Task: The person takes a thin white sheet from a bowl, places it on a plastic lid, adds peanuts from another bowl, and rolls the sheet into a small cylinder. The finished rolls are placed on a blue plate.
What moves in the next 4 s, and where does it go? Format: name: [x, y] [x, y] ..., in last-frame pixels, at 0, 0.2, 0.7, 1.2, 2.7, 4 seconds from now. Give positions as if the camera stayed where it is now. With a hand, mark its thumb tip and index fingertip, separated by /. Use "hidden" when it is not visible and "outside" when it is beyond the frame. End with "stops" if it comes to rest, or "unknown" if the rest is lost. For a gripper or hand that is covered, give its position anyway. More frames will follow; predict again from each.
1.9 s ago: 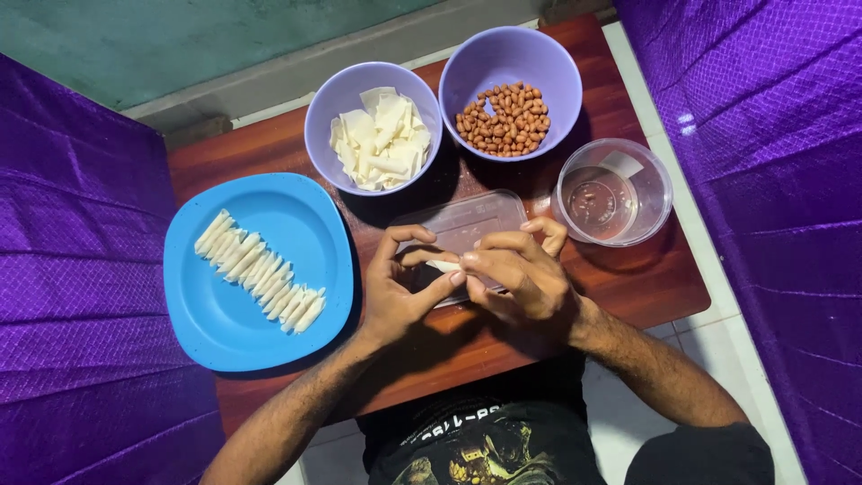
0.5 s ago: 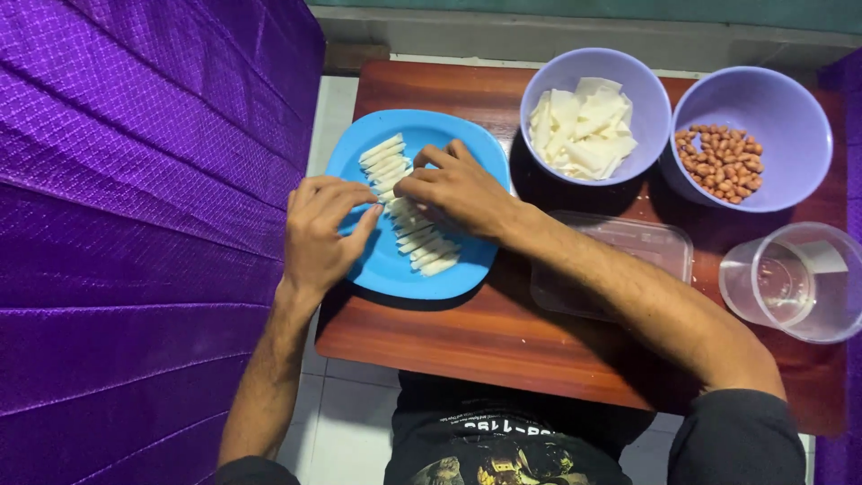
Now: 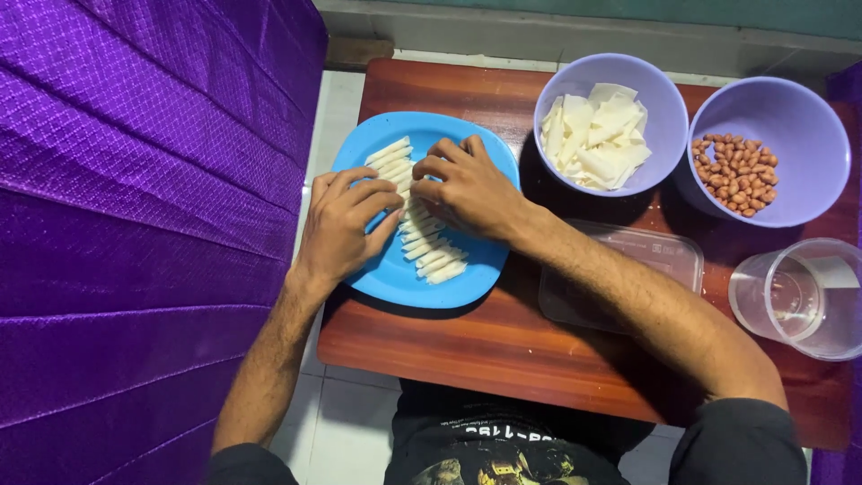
left hand: [401, 207]/[398, 204] [402, 207]/[395, 202] [414, 207]/[410, 154] [427, 207]/[426, 155] [607, 142]/[625, 125] [678, 130]/[686, 88]
right hand: [424, 191]/[426, 194] [423, 187]/[423, 189] [624, 116]/[613, 85] [597, 185]/[565, 128] [701, 107]/[675, 87] [689, 119]/[680, 114]

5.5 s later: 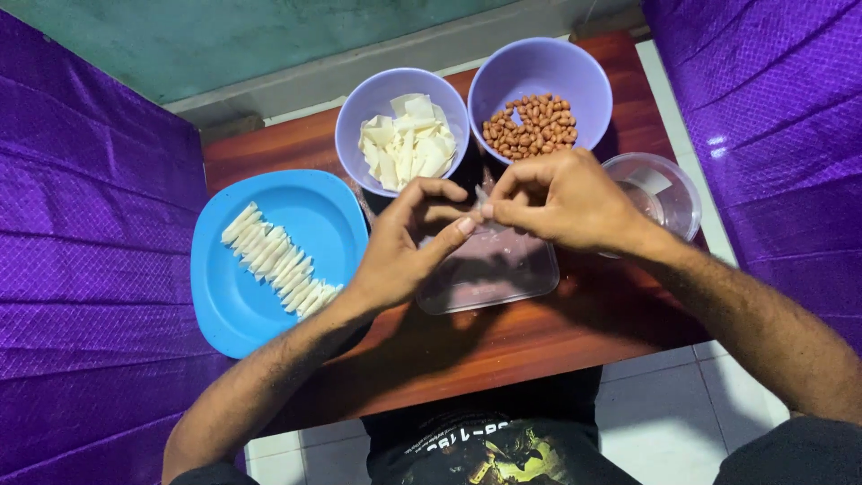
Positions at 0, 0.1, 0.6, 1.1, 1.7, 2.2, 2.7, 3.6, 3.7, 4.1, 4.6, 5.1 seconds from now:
thin white wrapper sheet: [481, 205] [480, 215] [476, 234] [482, 260] stops
left hand: [473, 225]/[465, 192] [475, 223]/[467, 187] [471, 242]/[457, 195] [460, 267]/[454, 218] [486, 321]/[476, 265] [478, 324]/[465, 266] [478, 324]/[467, 266] [484, 335]/[463, 272] [485, 336]/[463, 269] [484, 338]/[468, 275] [483, 335]/[469, 283] [471, 312]/[467, 285]
right hand: [496, 209]/[495, 210] [490, 210]/[491, 218] [513, 216]/[492, 198] [499, 259]/[486, 214] [510, 268]/[503, 260] [537, 115]/[511, 111] [535, 119]/[529, 111] [532, 118]/[519, 114] [532, 141]/[508, 117] [543, 121]/[513, 102] [545, 95]/[526, 85] [564, 105]/[537, 89]

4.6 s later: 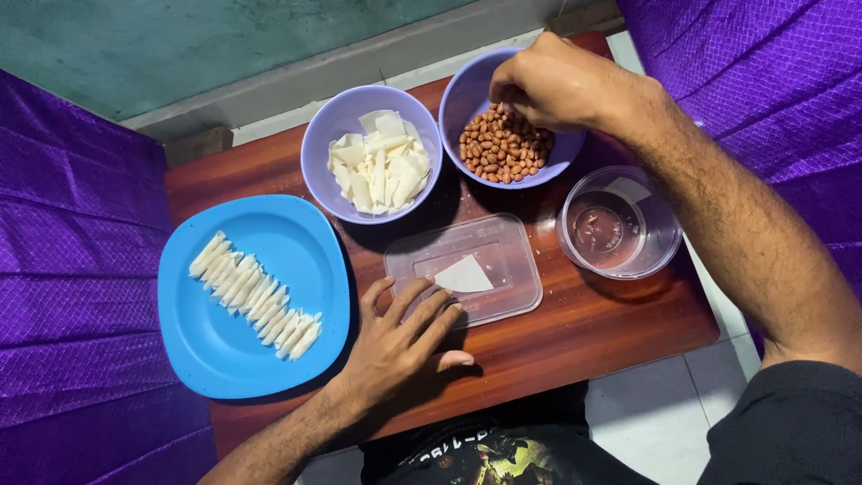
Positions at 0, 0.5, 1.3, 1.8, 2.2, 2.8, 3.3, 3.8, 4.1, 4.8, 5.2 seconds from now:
brown peanut: hidden hidden hidden hidden [520, 101] [509, 119] hidden hidden hidden hidden hidden
left hand: [475, 358]/[457, 305] [461, 335]/[455, 309] [456, 335]/[440, 326] [439, 325]/[447, 316] [448, 328]/[445, 319] [441, 319]/[448, 286] [449, 307]/[445, 297] [445, 308]/[446, 305] [446, 308]/[445, 303] [453, 310]/[453, 293] [457, 302]/[454, 294]
right hand: [522, 106]/[502, 96] [541, 115]/[513, 99] [528, 150]/[510, 144] [549, 114]/[519, 99] [540, 107]/[523, 95] [522, 119]/[518, 103] [477, 295]/[466, 286] [468, 301]/[463, 298] [472, 304]/[462, 301] [471, 298]/[466, 292] [470, 295]/[466, 292]

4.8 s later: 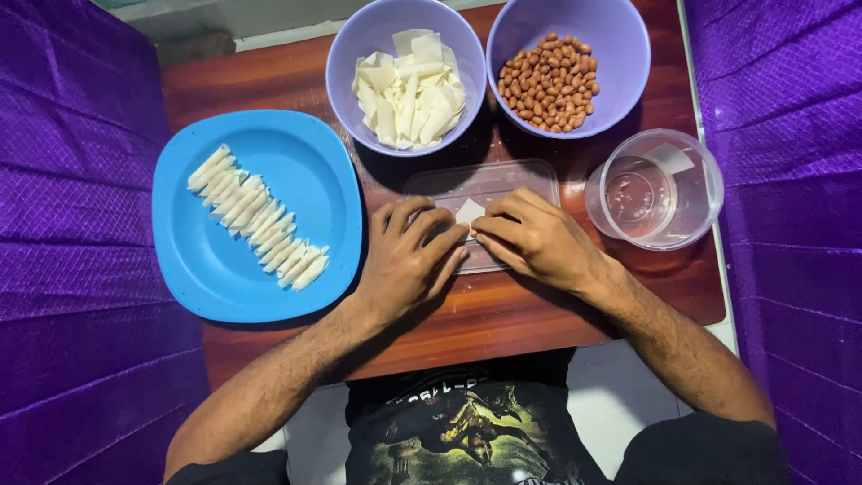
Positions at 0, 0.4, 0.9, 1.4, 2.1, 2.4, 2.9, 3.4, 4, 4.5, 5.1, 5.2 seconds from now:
left hand: [465, 242]/[467, 226] [469, 235]/[467, 227] [470, 229]/[467, 226] [472, 230]/[471, 218] [470, 221]/[473, 219] [473, 227]/[473, 220] [475, 228]/[471, 225] [466, 231]/[487, 206] [473, 229]/[476, 225] stops

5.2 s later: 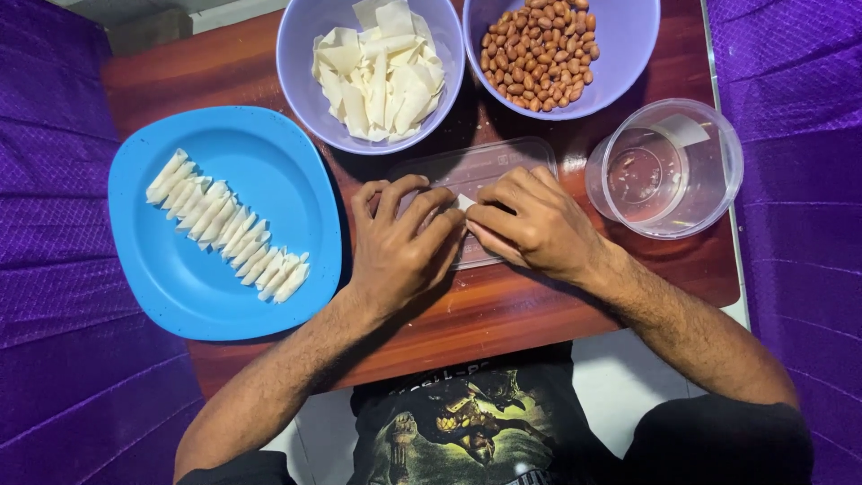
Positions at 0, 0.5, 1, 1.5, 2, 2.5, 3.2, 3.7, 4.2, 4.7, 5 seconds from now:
thin white wrapper sheet: [465, 206] [465, 208] [466, 209] [464, 212] [464, 212] [469, 225] [473, 237] [476, 239] [477, 239] [472, 231] [471, 235]
left hand: [459, 221]/[459, 215] [458, 222]/[457, 219] [461, 224]/[460, 218] [460, 221]/[457, 221] [461, 224]/[460, 218] [460, 229]/[454, 228] [467, 244]/[461, 231] [464, 239]/[463, 232] stops
right hand: [471, 219]/[474, 213] [471, 223]/[475, 216] [472, 218]/[475, 213] [469, 222]/[470, 214] [471, 218]/[471, 212] [467, 226]/[472, 217] [475, 244]/[480, 231] [475, 246]/[482, 234] [474, 241]/[482, 233] [472, 235]/[479, 234] [471, 234]/[475, 229]

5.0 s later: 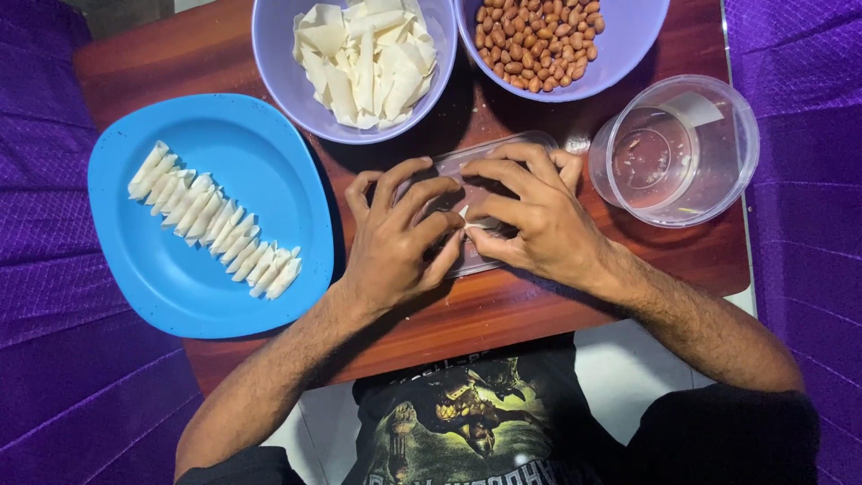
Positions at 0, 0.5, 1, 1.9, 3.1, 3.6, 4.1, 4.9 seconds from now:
thin white wrapper sheet: [467, 222] [471, 225] [467, 220] [466, 218] [459, 207] [449, 221] [448, 231] [467, 228]
left hand: [460, 224]/[456, 225] [460, 224]/[453, 227] [462, 227]/[458, 226] [461, 223]/[457, 220] [470, 239]/[461, 220] [471, 243]/[466, 227] [476, 248]/[459, 202] [458, 234]/[448, 194]
right hand: [468, 221]/[471, 216] [470, 224]/[480, 218] [468, 222]/[480, 220] [466, 213]/[474, 212] [470, 208]/[478, 204] [472, 229]/[474, 223] [462, 240]/[476, 227] [471, 236]/[473, 230]

